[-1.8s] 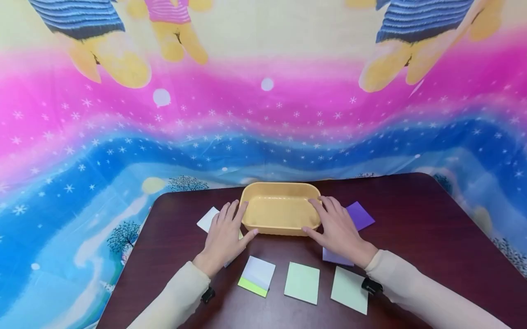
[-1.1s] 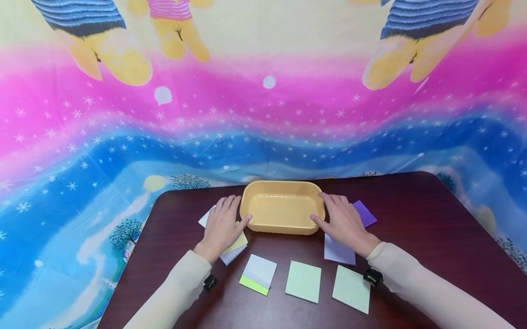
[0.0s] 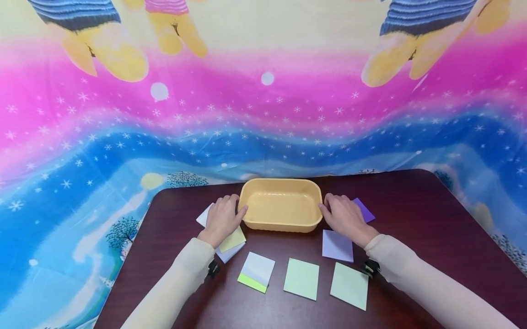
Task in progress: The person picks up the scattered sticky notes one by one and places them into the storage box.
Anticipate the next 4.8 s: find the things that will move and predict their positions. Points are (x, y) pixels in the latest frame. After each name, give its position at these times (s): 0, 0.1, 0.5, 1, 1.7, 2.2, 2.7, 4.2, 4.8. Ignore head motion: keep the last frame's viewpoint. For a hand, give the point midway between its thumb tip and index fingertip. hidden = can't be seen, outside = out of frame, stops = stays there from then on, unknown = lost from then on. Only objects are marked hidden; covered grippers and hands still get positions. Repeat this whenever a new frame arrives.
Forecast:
left hand: (244, 203) (244, 203) (241, 207) (240, 209) (240, 213) (238, 217) (238, 219) (239, 226) (239, 226)

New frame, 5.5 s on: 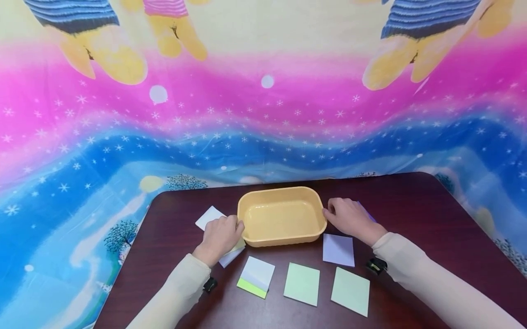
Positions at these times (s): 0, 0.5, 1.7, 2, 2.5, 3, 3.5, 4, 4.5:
left hand: (240, 228) (238, 224) (255, 225) (260, 226) (267, 227) (275, 228) (283, 229) (290, 231) (298, 236)
right hand: (331, 215) (329, 214) (328, 212) (330, 209) (335, 209) (339, 208) (347, 206) (355, 206) (360, 208)

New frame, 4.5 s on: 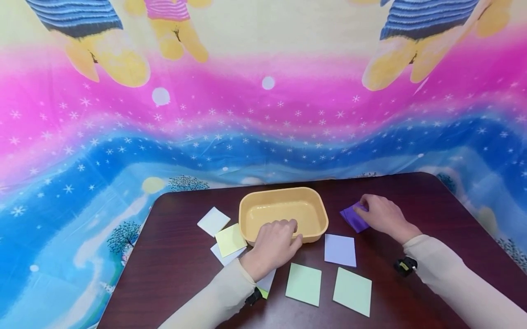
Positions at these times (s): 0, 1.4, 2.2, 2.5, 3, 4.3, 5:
left hand: (299, 236) (310, 239) (308, 238) (310, 238) (313, 235) (320, 227) (322, 224)
right hand: (361, 208) (367, 222) (368, 213) (367, 211) (364, 210) (364, 207) (364, 205)

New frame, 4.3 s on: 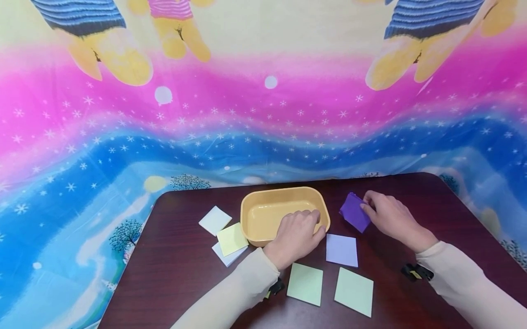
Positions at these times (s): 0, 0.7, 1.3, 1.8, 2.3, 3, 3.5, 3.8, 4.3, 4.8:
dark purple sticky note pad: (356, 212) (355, 209) (354, 208) (350, 207) (346, 208) (340, 209) (335, 209) (331, 210) (327, 210) (324, 209)
left hand: (322, 227) (324, 224) (323, 223) (321, 222) (318, 222) (317, 221) (312, 220) (309, 220) stops
right hand: (366, 208) (367, 205) (366, 203) (363, 202) (359, 203) (352, 203) (346, 204) (342, 204) (336, 204) (334, 203)

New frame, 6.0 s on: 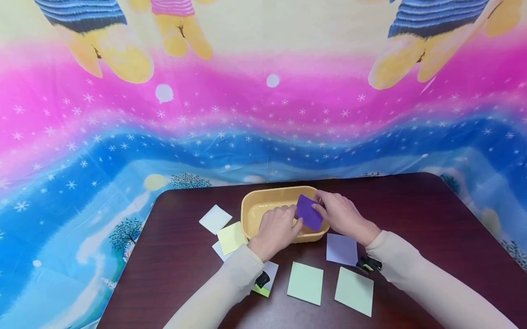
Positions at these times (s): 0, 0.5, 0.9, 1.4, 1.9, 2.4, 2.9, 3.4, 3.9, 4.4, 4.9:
dark purple sticky note pad: (310, 213) (308, 217) (307, 218) (305, 220) (305, 221) (304, 221) stops
left hand: (300, 219) (299, 219) (297, 221) (296, 220) (295, 220) (295, 220) (295, 221) (294, 222) (291, 222) stops
right hand: (317, 208) (313, 211) (312, 213) (309, 215) (309, 217) (309, 216) (306, 214) (303, 217) (303, 218) (300, 219) (297, 222)

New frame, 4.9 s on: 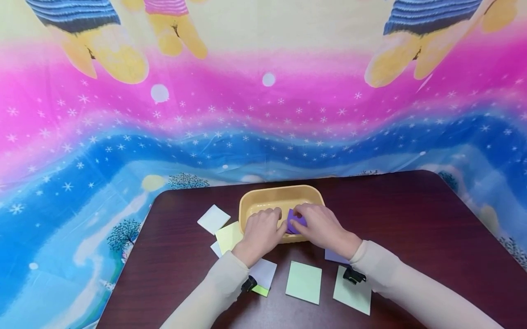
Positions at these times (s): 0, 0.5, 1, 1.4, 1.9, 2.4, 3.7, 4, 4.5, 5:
left hand: (285, 221) (283, 221) (279, 221) (275, 221) (268, 220) (259, 216) (238, 219) (233, 218) (226, 215) (218, 216)
right hand: (295, 221) (292, 225) (289, 227) (287, 228) (282, 229) (277, 229) (265, 231) (262, 231) (257, 230) (253, 232)

